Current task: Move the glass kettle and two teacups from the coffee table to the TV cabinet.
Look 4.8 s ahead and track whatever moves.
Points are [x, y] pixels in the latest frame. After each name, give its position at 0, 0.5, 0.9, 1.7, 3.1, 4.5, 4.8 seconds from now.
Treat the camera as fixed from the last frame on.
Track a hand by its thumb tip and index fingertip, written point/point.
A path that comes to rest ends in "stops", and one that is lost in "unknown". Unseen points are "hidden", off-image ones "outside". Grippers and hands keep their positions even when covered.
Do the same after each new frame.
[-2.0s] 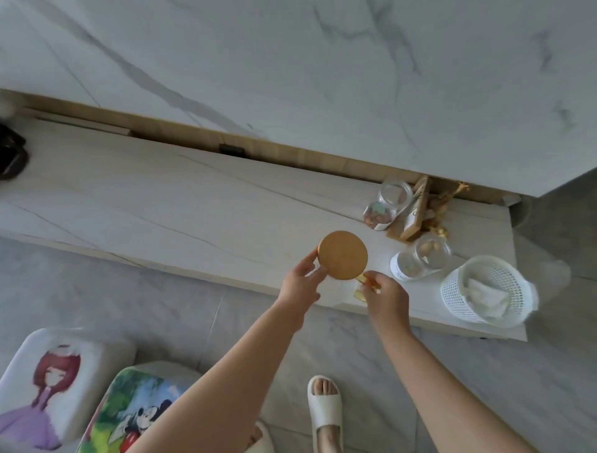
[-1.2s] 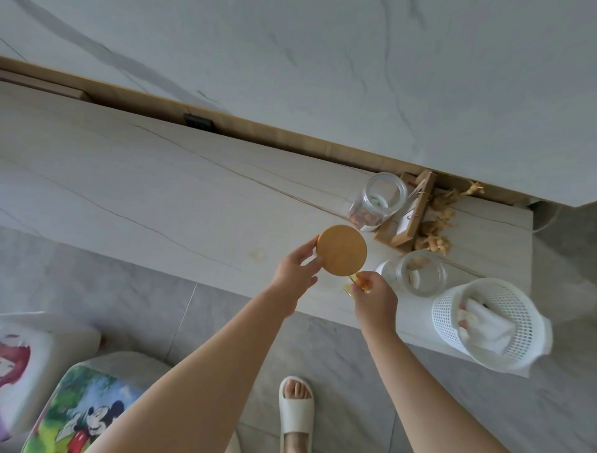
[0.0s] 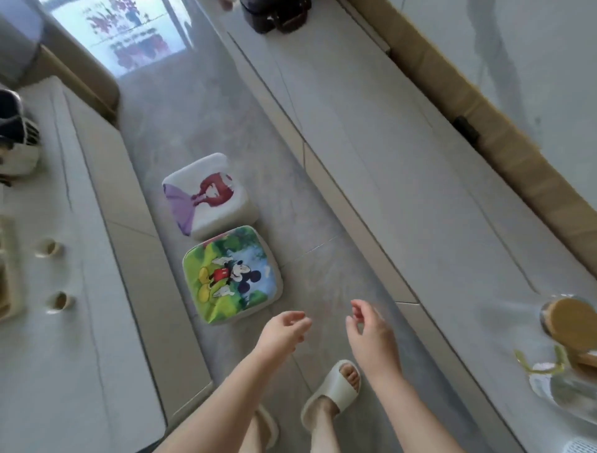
small white teacup with darker tea: [59, 303] [59, 303] [59, 303] [59, 303] [38, 298] [420, 288] [444, 289]
small white teacup with lighter tea: [49, 248] [49, 248] [49, 248] [49, 248] [70, 260] [469, 318] [467, 316]
left hand: [309, 319]/[307, 315] [123, 356]/[132, 352] outside/[14, 394] [47, 310]/[33, 312] [50, 295]/[26, 286] [429, 302]/[422, 268] [448, 301]/[448, 269]
right hand: [350, 317]/[351, 301] [150, 339]/[158, 321] [20, 360]/[30, 341] [39, 268]/[38, 242] [63, 273]/[68, 240] [449, 321]/[479, 308] [453, 318]/[477, 309]

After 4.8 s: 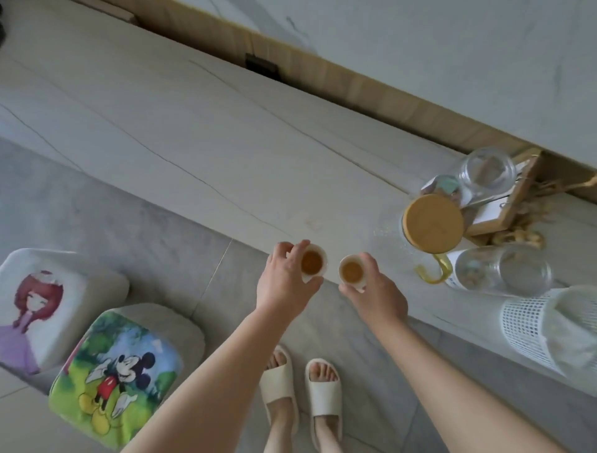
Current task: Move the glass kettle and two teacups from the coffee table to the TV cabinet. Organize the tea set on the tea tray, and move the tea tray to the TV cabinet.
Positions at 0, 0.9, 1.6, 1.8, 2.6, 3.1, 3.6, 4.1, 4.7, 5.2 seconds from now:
small white teacup with darker tea: [312, 262] [318, 246] [312, 254] [312, 254] hidden hidden hidden hidden hidden hidden
small white teacup with lighter tea: [353, 271] [343, 248] [345, 263] [345, 263] hidden hidden hidden hidden hidden hidden
left hand: [321, 273]/[306, 237] [319, 257]/[313, 222] [264, 306]/[253, 279] [173, 393]/[169, 367] unknown
right hand: [342, 281]/[360, 254] [332, 258]/[361, 226] [302, 306]/[311, 279] [221, 375]/[238, 331] unknown

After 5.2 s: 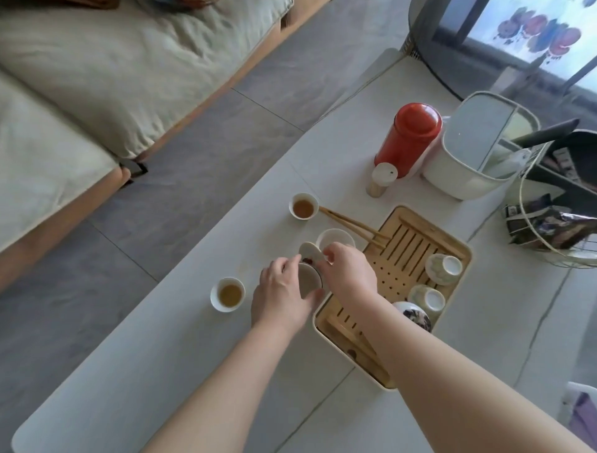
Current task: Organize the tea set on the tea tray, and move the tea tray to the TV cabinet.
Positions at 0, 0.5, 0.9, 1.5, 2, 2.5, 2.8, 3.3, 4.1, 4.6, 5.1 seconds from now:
round blue teapot lid with red knob: [312, 255] [332, 245] [336, 248] [335, 248] [322, 244] [300, 286] [300, 285] [299, 283] [365, 291] [367, 296] [369, 299]
white ceramic teapot with brown band: [307, 281] [307, 281] [307, 281] [307, 281] [307, 281] [307, 281] [307, 281] [297, 305] [361, 313] [365, 320] [363, 313]
left hand: [319, 284]/[295, 248] [308, 243]/[298, 225] [312, 249]/[313, 240] [310, 243]/[318, 231] [299, 238]/[300, 227] [273, 289]/[276, 276] [276, 287]/[277, 274] [281, 289]/[277, 271] [348, 292]/[343, 269] [353, 300]/[346, 277] [357, 297]/[351, 278]
right hand: [318, 254]/[323, 251] [353, 239]/[350, 236] [355, 245]/[355, 244] [350, 246]/[351, 240] [341, 244]/[342, 236] [319, 281]/[320, 273] [318, 279]/[318, 272] [318, 282]/[315, 275] [388, 292]/[386, 285] [387, 293]/[389, 286] [392, 273]/[391, 270]

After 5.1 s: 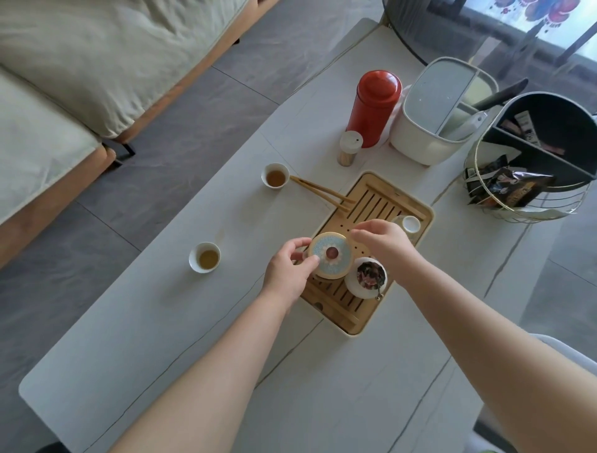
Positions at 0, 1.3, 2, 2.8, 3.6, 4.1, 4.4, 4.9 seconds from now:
round blue teapot lid with red knob: [330, 255] [328, 255] [328, 254] [317, 297] [328, 338] [324, 335] [322, 335] [315, 368]
white ceramic teapot with brown band: [325, 267] [324, 264] [329, 266] [316, 311] [325, 352] [323, 349] [321, 349] [314, 383]
bamboo tea tongs: [323, 192] [394, 195] [385, 196] [417, 277] [444, 352] [443, 349] [441, 345] [467, 369]
slatted bamboo tea tray: [364, 252] [364, 252] [359, 252] [362, 308] [366, 360] [367, 358] [368, 358] [373, 389]
left hand: [317, 251]/[312, 236] [317, 253]/[315, 241] [305, 259]/[278, 263] [290, 292]/[286, 285] [300, 330]/[299, 322] [290, 337]/[278, 335] [286, 342]/[283, 341] [279, 377]/[291, 377]
right hand: [350, 230]/[350, 228] [420, 210]/[424, 201] [417, 203]/[414, 194] [439, 304]/[435, 290] [454, 383]/[451, 384] [443, 361]/[434, 349] [442, 352]/[449, 335] [462, 379]/[467, 353]

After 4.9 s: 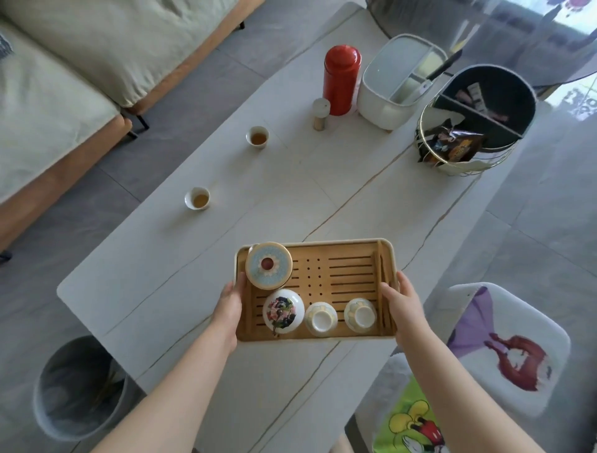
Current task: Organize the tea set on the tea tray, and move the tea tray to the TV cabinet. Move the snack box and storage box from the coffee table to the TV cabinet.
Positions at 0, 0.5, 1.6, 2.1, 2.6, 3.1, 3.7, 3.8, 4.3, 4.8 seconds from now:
round blue teapot lid with red knob: [268, 265] [319, 322] outside outside outside outside outside stops
white ceramic teapot with brown band: [268, 277] [311, 335] outside outside outside outside outside stops
bamboo tea tongs: [382, 271] [461, 411] outside outside outside outside outside stops
slatted bamboo tea tray: [315, 290] [356, 391] outside outside outside outside outside stops
left hand: [240, 268]/[253, 278] [273, 312]/[289, 320] outside unknown
right hand: [382, 282]/[394, 270] [438, 414]/[466, 401] outside outside outside outside outside outside outside unknown

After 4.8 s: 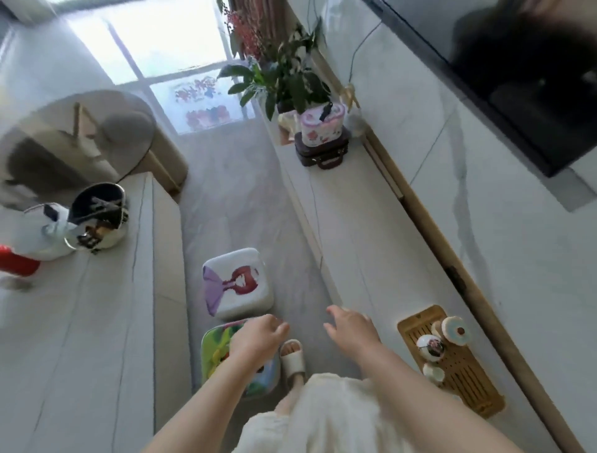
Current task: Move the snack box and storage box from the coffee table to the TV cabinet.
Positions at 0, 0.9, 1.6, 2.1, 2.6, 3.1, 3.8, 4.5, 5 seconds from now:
round green and gold wire snack box: [97, 217] [97, 217] [97, 217] [97, 217] [97, 217] [97, 217] [106, 217] [115, 260] [120, 268]
left hand: [287, 321]/[280, 329] [169, 228]/[169, 239] [142, 183]/[142, 197] [110, 175]/[118, 188] [87, 163]/[98, 174] [73, 223]/[86, 226] [82, 252]/[82, 256] [114, 290]/[112, 296] [139, 291]/[141, 300]
right hand: [324, 319]/[327, 306] [197, 210]/[201, 203] [152, 162]/[150, 161] [115, 146]/[114, 148] [97, 142]/[94, 148] [68, 200]/[73, 203] [73, 214]/[61, 220] [91, 233]/[64, 247] [71, 253]/[63, 269]

